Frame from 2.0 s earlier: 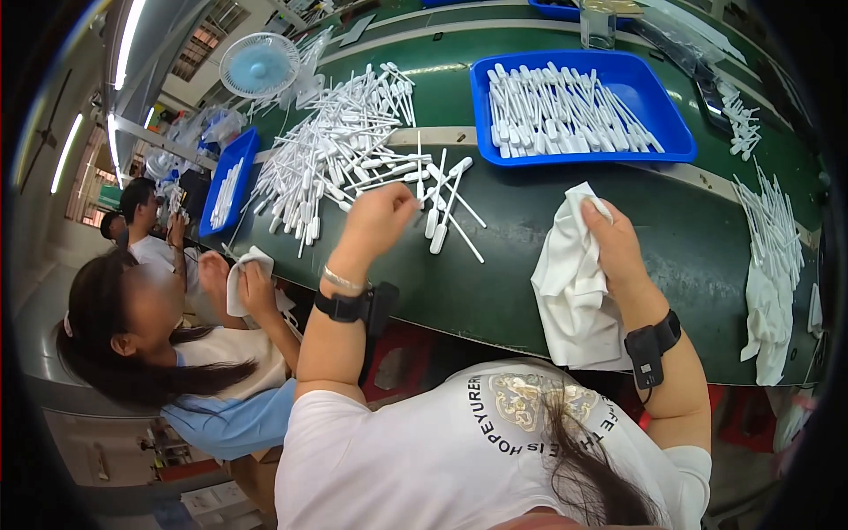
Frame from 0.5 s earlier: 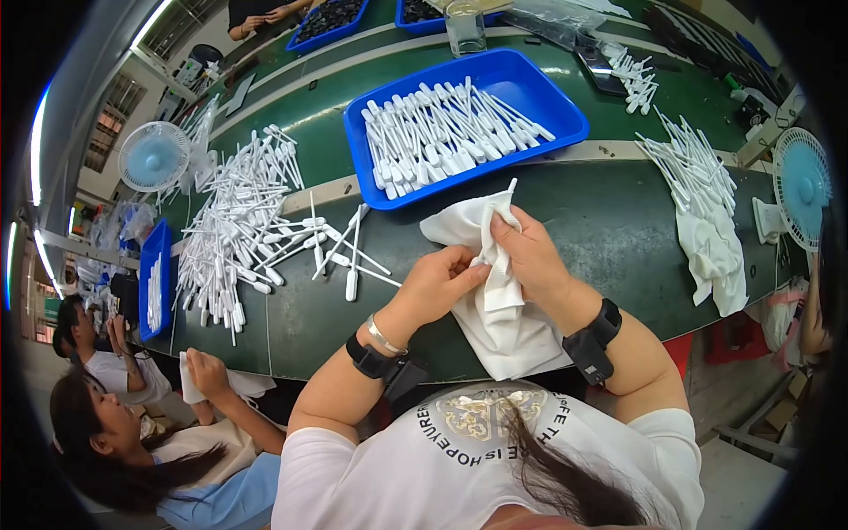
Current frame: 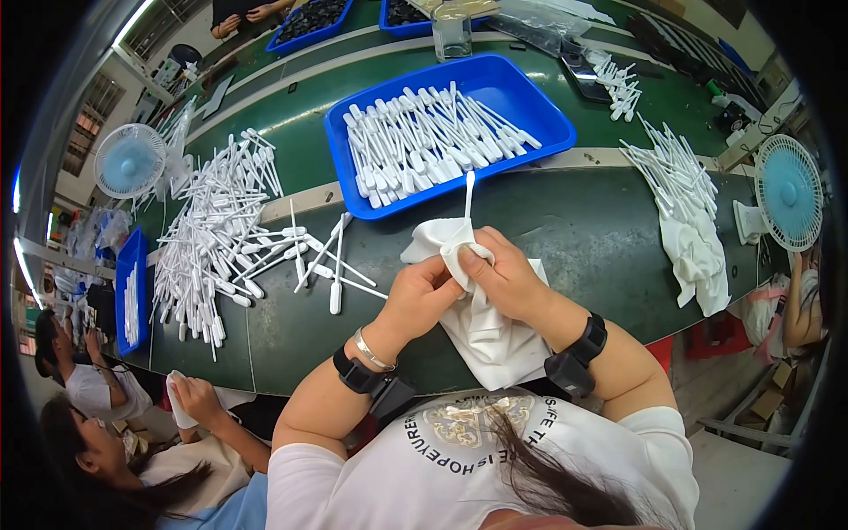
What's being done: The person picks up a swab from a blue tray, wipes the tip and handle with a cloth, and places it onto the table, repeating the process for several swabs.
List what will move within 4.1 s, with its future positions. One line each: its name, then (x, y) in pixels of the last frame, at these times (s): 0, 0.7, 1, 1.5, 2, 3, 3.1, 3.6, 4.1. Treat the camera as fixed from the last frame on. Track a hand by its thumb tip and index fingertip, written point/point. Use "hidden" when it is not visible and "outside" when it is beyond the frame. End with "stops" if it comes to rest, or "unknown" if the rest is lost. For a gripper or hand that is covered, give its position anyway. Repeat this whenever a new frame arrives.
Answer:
white wiping cloth: (485, 307) (499, 281) (493, 303) (497, 283) (479, 300) (477, 329) (480, 326) (489, 311) (488, 328)
white plastic swab: (468, 225) (485, 259) (485, 242) (481, 234) (489, 218) (418, 244) (420, 244) (425, 229) (446, 258)
left hand: (466, 279)/(469, 275) (462, 281)/(471, 294) (451, 269)/(466, 292) (457, 266)/(468, 290) (432, 244)/(427, 235) (378, 221)/(397, 232) (377, 222)/(395, 234) (374, 220)/(389, 232) (421, 236)/(426, 252)
right hand: (463, 255)/(460, 242) (503, 215)/(489, 207) (478, 243)/(468, 230) (511, 208)/(488, 207) (470, 250)/(458, 252) (465, 274)/(460, 283) (470, 270)/(467, 281) (483, 237)/(479, 244) (454, 290)/(450, 283)

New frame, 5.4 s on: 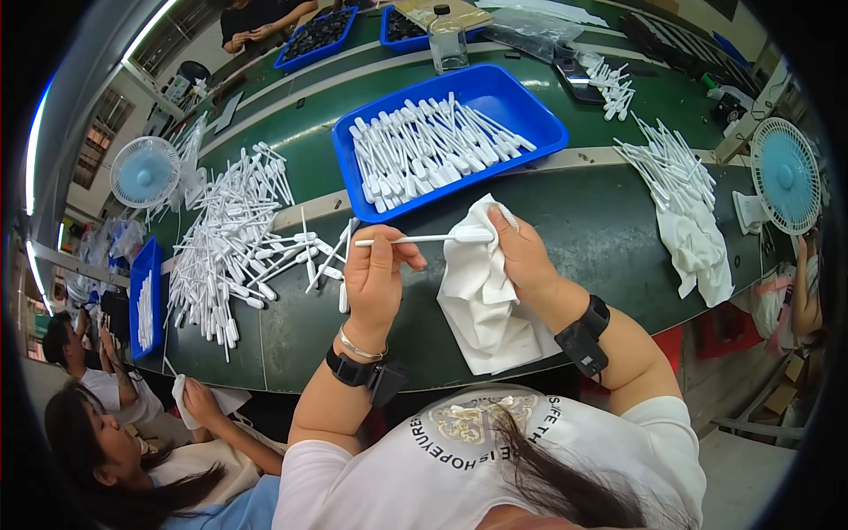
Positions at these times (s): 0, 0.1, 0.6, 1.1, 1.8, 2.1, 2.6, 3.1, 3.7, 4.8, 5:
white wiping cloth: (484, 291) (482, 290) (487, 314) (484, 322) (478, 314) (480, 317) (482, 313) (484, 303) (484, 298) (483, 317) (480, 329)
white plastic swab: (423, 238) (424, 239) (396, 198) (439, 123) hidden hidden hidden hidden hidden hidden hidden
white plastic swab: (333, 254) (333, 254) (333, 254) (333, 254) (333, 254) (338, 246) (357, 281) (398, 245) (395, 252) (454, 246) (450, 269)
left hand: (379, 241)/(395, 235) (382, 243)/(397, 236) (352, 201)/(371, 198) (439, 126)/(446, 122) (305, 264)/(299, 258) (348, 238)/(343, 229) (361, 270)/(358, 265) (379, 217)/(382, 217) (375, 223)/(377, 223) (438, 250)/(435, 238) (432, 260)/(430, 247)
right hand: (495, 208)/(471, 223) (495, 206)/(472, 221) (457, 244)/(445, 260) (449, 257)/(440, 275) (455, 250)/(447, 263) (460, 251)/(451, 264) (461, 248)/(451, 262) (472, 224)/(454, 242) (480, 217)/(460, 233) (452, 258)/(440, 259) (445, 279)/(433, 280)

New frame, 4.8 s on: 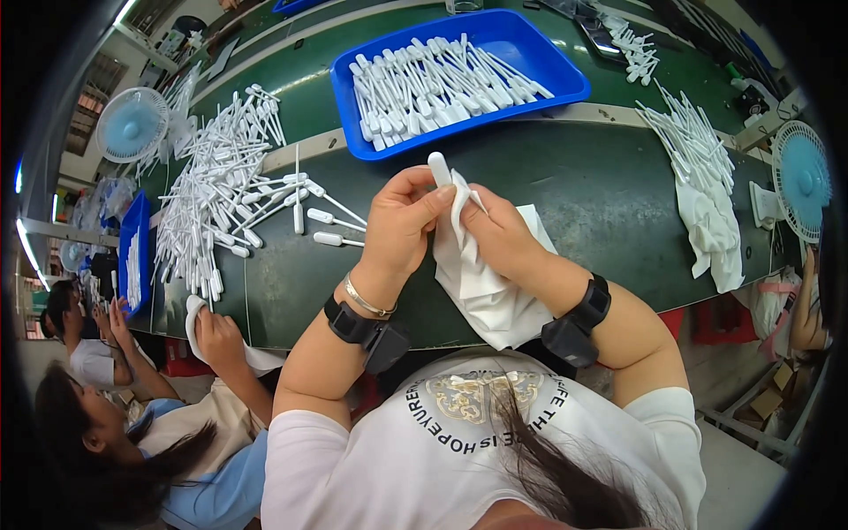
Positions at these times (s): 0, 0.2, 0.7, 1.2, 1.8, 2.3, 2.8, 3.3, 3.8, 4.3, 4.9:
white wiping cloth: (488, 272) (485, 285) (492, 244) (499, 273) (519, 228) (518, 222) (498, 257) (480, 276) (490, 279) (475, 268) (492, 294)
white plastic swab: (460, 189) (454, 214) (407, 152) (490, 175) (501, 202) (499, 201) (485, 162) (423, 193) (425, 191) (396, 185) (496, 253)
left hand: (442, 192)/(440, 179) (435, 202)/(434, 187) (364, 182)/(359, 170) (466, 223)/(461, 206) (469, 223)/(487, 238) (465, 217)/(484, 234) (471, 217)/(468, 205) (419, 188)/(429, 190) (405, 174)/(418, 189) (375, 172)/(391, 177) (473, 238)/(487, 234)
right hand: (457, 203)/(444, 204) (448, 225)/(434, 226) (492, 171)/(468, 171) (471, 192)/(462, 191) (534, 138)/(518, 145) (536, 135)/(519, 141) (474, 186)/(463, 183) (443, 237)/(441, 239) (452, 209)/(449, 216) (460, 194)/(447, 209) (464, 186)/(452, 203)

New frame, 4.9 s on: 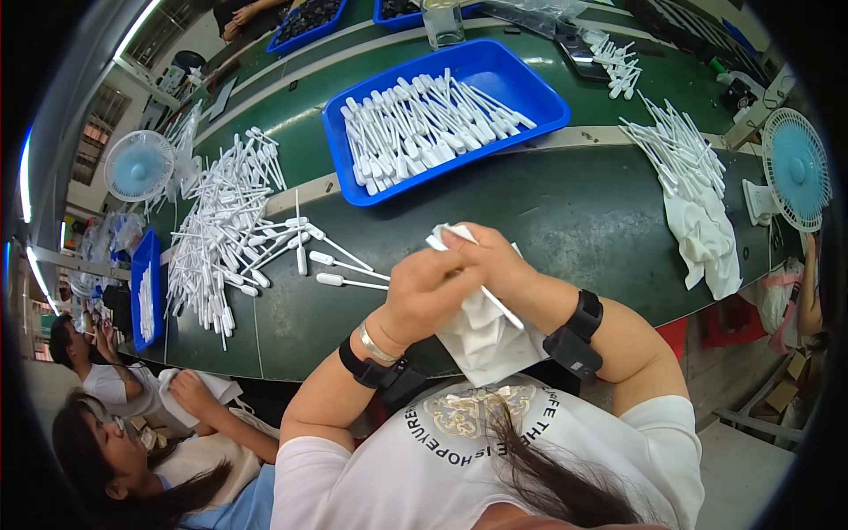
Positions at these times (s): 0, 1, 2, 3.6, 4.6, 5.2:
white wiping cloth: (484, 325) (478, 304) (483, 277) (479, 317) hidden hidden
white plastic swab: (482, 288) (406, 112) hidden hidden hidden hidden
white plastic swab: (338, 246) hidden (346, 242) (642, 173) hidden hidden
left hand: (461, 274)/(472, 271) (399, 110)/(407, 105) (341, 254)/(339, 246) (633, 202)/(620, 212) (285, 253)/(283, 231) (268, 252)/(264, 236)
right hand: (451, 225)/(442, 241) (445, 230)/(443, 242) (497, 182)/(472, 188) (480, 231)/(478, 231) (379, 220)/(378, 214) (438, 186)/(426, 179)

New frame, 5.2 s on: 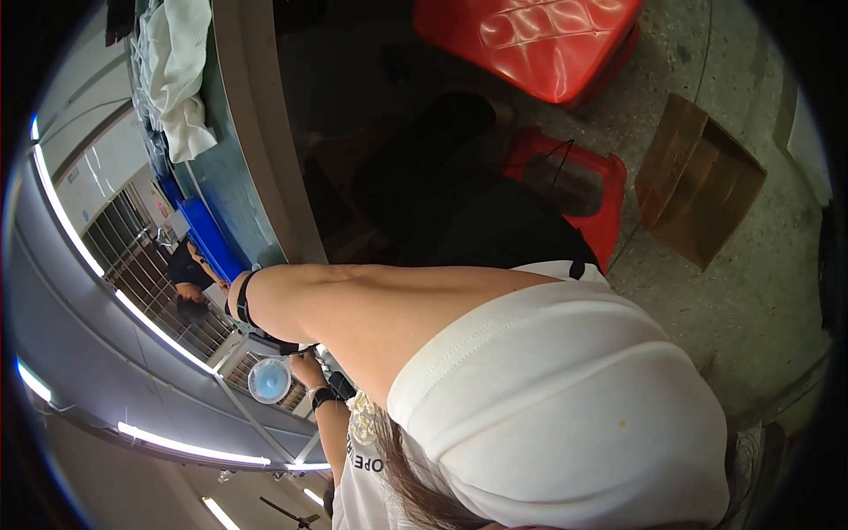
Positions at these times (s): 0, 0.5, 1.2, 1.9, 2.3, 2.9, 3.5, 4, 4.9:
white wiping cloth: hidden hidden (288, 313) (288, 309) (273, 306) (273, 308) (266, 311) (267, 320) (277, 307)
white plastic swab: hidden (271, 354) (262, 331) (252, 303) (254, 309) (256, 292) (256, 292) (252, 300) (252, 287)
left hand: (308, 351)/(302, 347) (260, 354)/(264, 346) (288, 321)/(284, 308) (273, 310)/(279, 301) (266, 322)/(271, 314) (267, 311)/(274, 304) (275, 312)/(281, 303) (267, 315)/(275, 313) (272, 303)/(274, 290)

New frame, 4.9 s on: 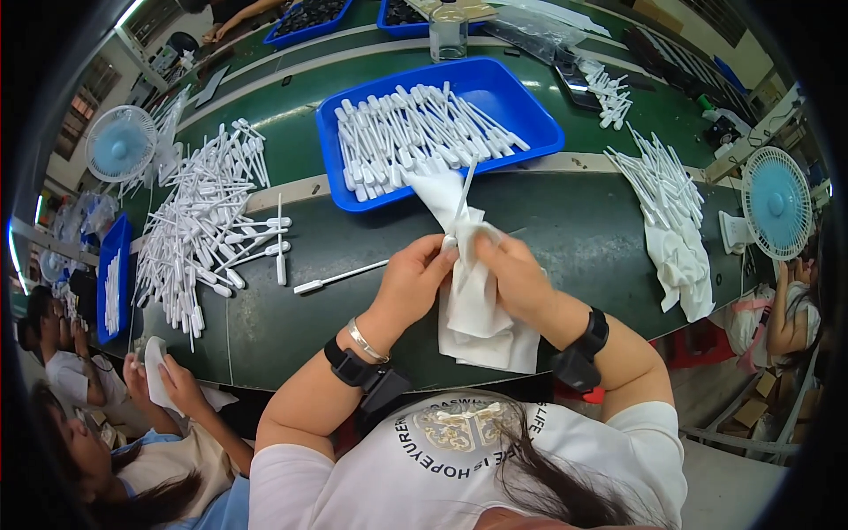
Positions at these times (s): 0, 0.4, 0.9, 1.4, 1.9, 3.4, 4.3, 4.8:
white wiping cloth: (482, 285) (479, 289) (484, 296) (489, 303) (496, 292) (480, 303) (492, 273) (489, 275)
white plastic swab: (461, 212) (478, 206) (392, 228) (416, 240) (465, 259) hidden hidden hidden
white plastic swab: (342, 276) (342, 276) (342, 276) (342, 276) (342, 276) (344, 279) (442, 214) (452, 213)
left hand: (456, 255)/(460, 252) (448, 259)/(454, 249) (380, 212)/(398, 221) (404, 228)/(419, 237) (449, 270)/(462, 260) (307, 287)/(308, 276) (437, 242)/(441, 249) (432, 247)/(425, 248)
right hand: (484, 230)/(467, 230) (474, 248)/(465, 228) (474, 258)/(465, 241) (462, 263)/(451, 253) (503, 215)/(475, 224) (470, 239)/(462, 243) (495, 222)/(498, 193) (503, 231)/(502, 193)

